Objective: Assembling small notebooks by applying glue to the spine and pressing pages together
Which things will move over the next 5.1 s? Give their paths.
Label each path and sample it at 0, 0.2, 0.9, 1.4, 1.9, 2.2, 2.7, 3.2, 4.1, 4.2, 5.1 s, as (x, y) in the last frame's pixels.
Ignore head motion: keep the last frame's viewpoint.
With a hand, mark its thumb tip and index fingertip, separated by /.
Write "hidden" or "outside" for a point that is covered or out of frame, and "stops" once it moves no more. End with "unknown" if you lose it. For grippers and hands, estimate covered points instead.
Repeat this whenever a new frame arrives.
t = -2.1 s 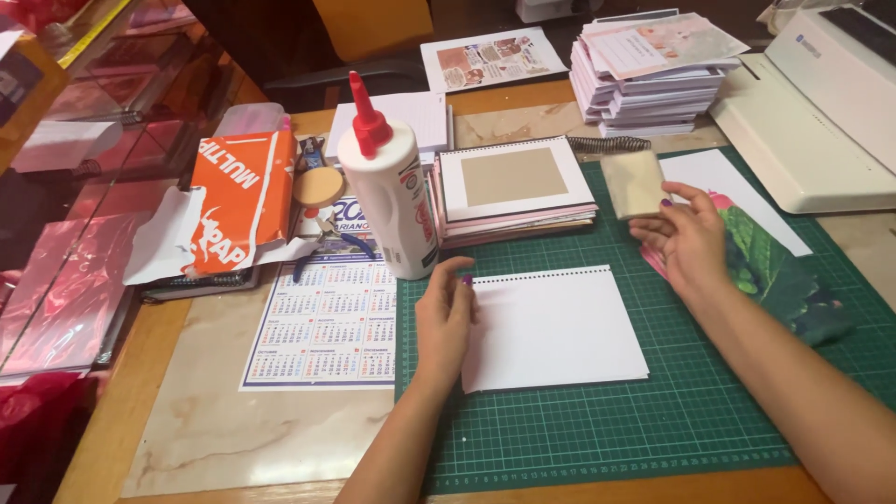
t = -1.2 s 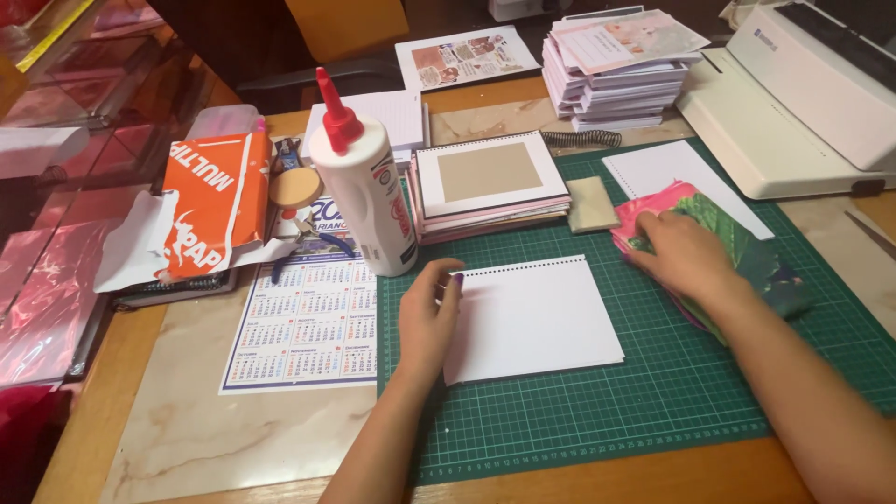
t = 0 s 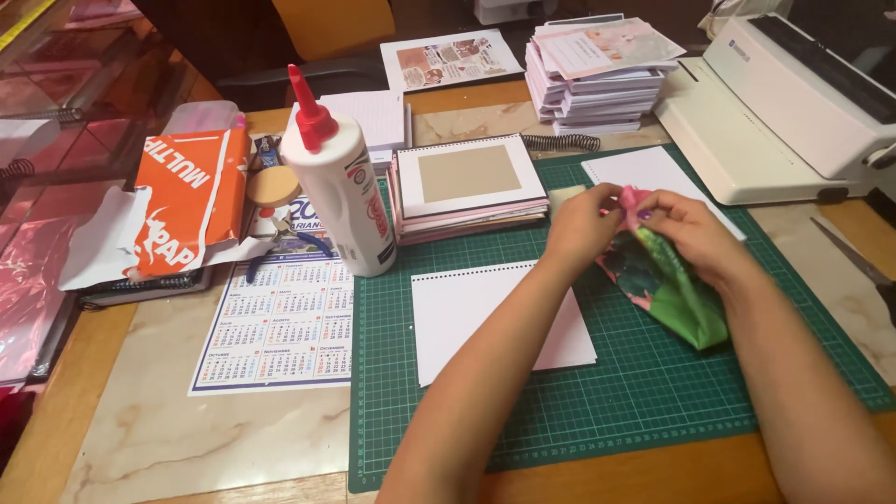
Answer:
pink and green patterned cloth: (662, 277) (660, 283) (685, 288) (817, 210) (736, 250) (738, 288) (712, 294) (715, 291) (722, 306) (718, 300) (714, 293)
left hand: (618, 213)/(627, 196) (603, 221)/(605, 217) (591, 223)/(582, 224) (755, 253)/(761, 196) (597, 297)/(639, 280) (514, 324)/(531, 286) (530, 323)/(547, 295) stops
right hand: (639, 217)/(632, 216) (639, 214)/(613, 196) (676, 239)/(683, 248) (767, 107)/(761, 120) (748, 153)/(783, 143) (611, 312)/(575, 305) (582, 370)/(564, 366) (605, 360)/(585, 363) (630, 368)/(609, 370) (614, 363)/(607, 375) (618, 352)/(611, 370)

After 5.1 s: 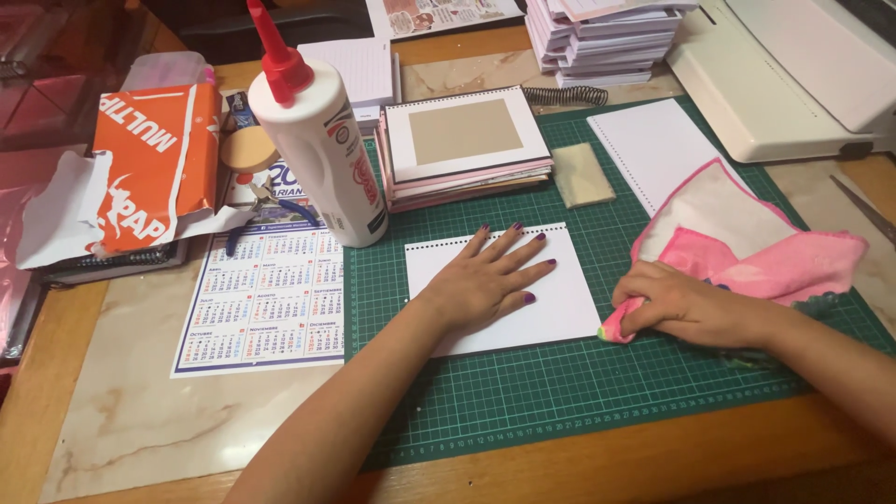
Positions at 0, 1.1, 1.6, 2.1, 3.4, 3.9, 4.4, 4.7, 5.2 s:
pink and green patterned cloth: (739, 258) (730, 336) (685, 346) (641, 335) (592, 335) (593, 308) (594, 289) (609, 289) (648, 291)
left hand: (533, 298)/(555, 262) (479, 279)/(505, 247) (480, 276)/(502, 246) (481, 276)/(503, 245) (483, 274)/(496, 236) (476, 261)/(476, 260) (511, 246)/(516, 254) (502, 225)/(509, 253) (571, 232)/(577, 218)
right hand: (632, 321)/(623, 339) (579, 355)/(556, 327) (525, 364)/(496, 345) (478, 369)/(452, 357) (512, 263)/(488, 251) (539, 238)/(511, 197) (554, 227)/(549, 156) (579, 240)/(578, 181) (662, 216)/(633, 104)

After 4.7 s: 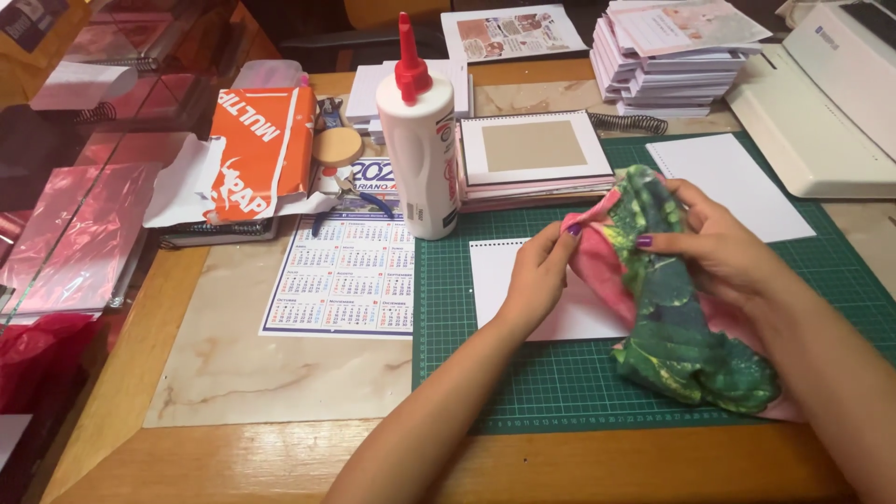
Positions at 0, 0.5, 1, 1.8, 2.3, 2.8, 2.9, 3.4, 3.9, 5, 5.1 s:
pink and green patterned cloth: (669, 294) (707, 299) (701, 311) (656, 337) (610, 323) (605, 297) (608, 300) (603, 297) (621, 302) (628, 312) (627, 310)
punched notebook cover with white lining and dark printed front: (563, 288) (563, 288) (563, 288) (550, 288) (547, 291) (545, 291) (545, 290) (543, 292) (548, 291) stops
left hand: (572, 228)/(575, 255) (637, 240)/(642, 229) (614, 240)/(608, 228) (585, 348)/(587, 312) (576, 354)/(577, 339) (581, 362)/(579, 343) (581, 360)/(584, 324) (581, 353)/(584, 332) (573, 345)/(576, 339) (572, 342)/(582, 335) (567, 335)/(586, 328)
right hand: (644, 247)/(645, 195) (725, 232)/(706, 130) (630, 226)/(634, 233) (558, 271)/(525, 247) (507, 292)/(475, 302) (511, 232)/(483, 214) (519, 257)/(481, 247) (511, 234)/(483, 212) (516, 253)/(494, 251) (525, 268)/(500, 266) (521, 254)/(501, 249)

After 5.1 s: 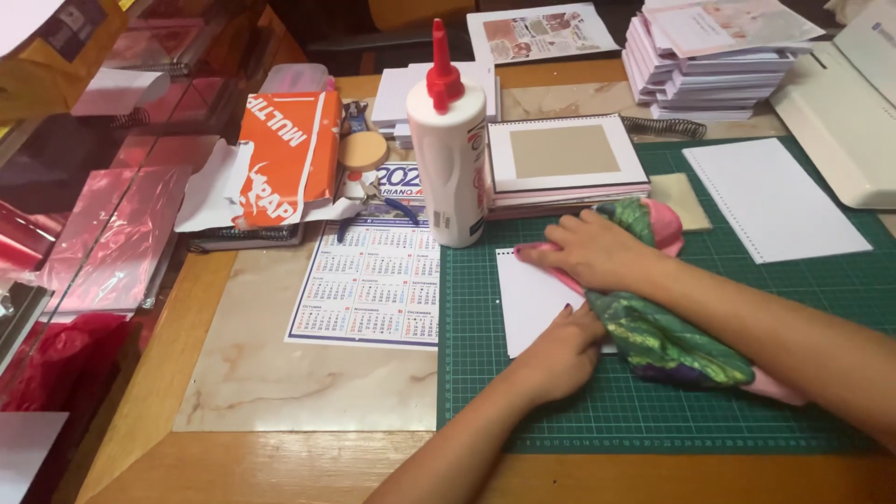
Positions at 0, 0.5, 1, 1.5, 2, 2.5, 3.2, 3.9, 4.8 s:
pink and green patterned cloth: (661, 322) (651, 313) (671, 327) (731, 329) (767, 343) (744, 337) (742, 334) (693, 331) (636, 327)
left hand: (597, 347)/(616, 340) (574, 336)/(564, 288) stops
right hand: (548, 261)/(527, 256) (532, 261)/(506, 255) (566, 261)/(536, 250) (636, 257)/(601, 248) (686, 263)/(653, 244) (642, 263)/(614, 256) (641, 255)/(617, 251) (594, 254)/(573, 243) (530, 286)/(503, 274)

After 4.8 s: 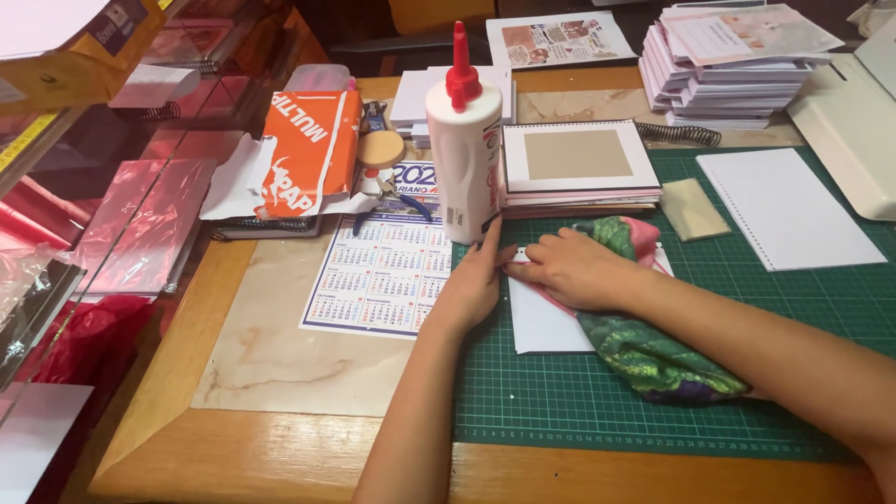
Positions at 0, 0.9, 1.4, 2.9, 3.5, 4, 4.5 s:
pink and green patterned cloth: (644, 329) (790, 384) (866, 339) outside outside (832, 343) outside
punched notebook cover with white lining and dark printed front: (588, 298) (597, 293) (612, 298) (607, 291) stops
left hand: (489, 271)/(499, 218) (547, 305)/(518, 226) (552, 320)/(542, 248) (590, 324)/(588, 269) stops
right hand: (539, 285)/(513, 273) (668, 299)/(619, 300) (769, 251)/(721, 227) (782, 332)/(700, 332) (759, 325)/(721, 339) (689, 259)/(651, 246) (741, 322)/(693, 329)

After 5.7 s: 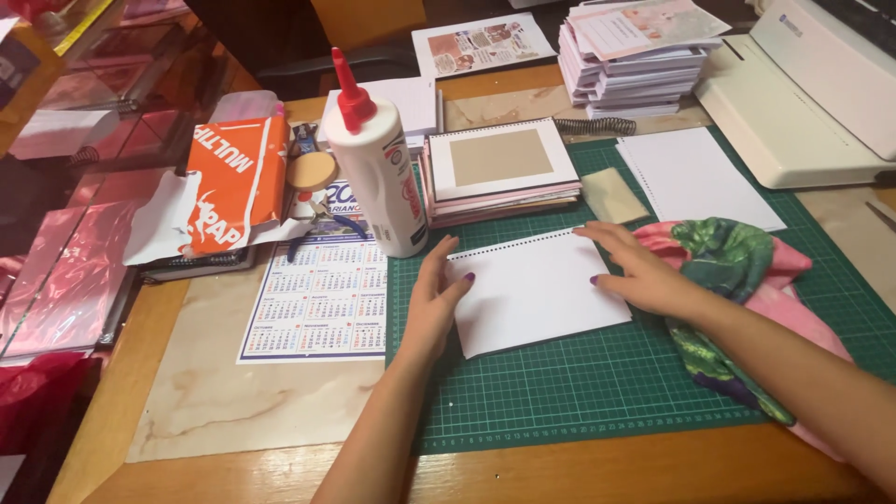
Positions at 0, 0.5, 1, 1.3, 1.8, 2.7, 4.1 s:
punched notebook cover with white lining and dark printed front: (538, 291) (532, 273) (534, 230) (547, 217) (519, 202) (517, 198) (544, 288)
left hand: (469, 279)/(454, 238) (432, 262)/(411, 230) (478, 283)/(472, 267) (486, 304)/(489, 303) (466, 278)/(469, 282) (451, 267)/(462, 276) (453, 277)/(454, 245)
right hand: (597, 283)/(575, 231) (618, 249)/(626, 206) (616, 192)/(632, 150) (628, 177)/(649, 140) (597, 203)/(607, 158) (615, 250)/(584, 202) (590, 250)/(578, 218)

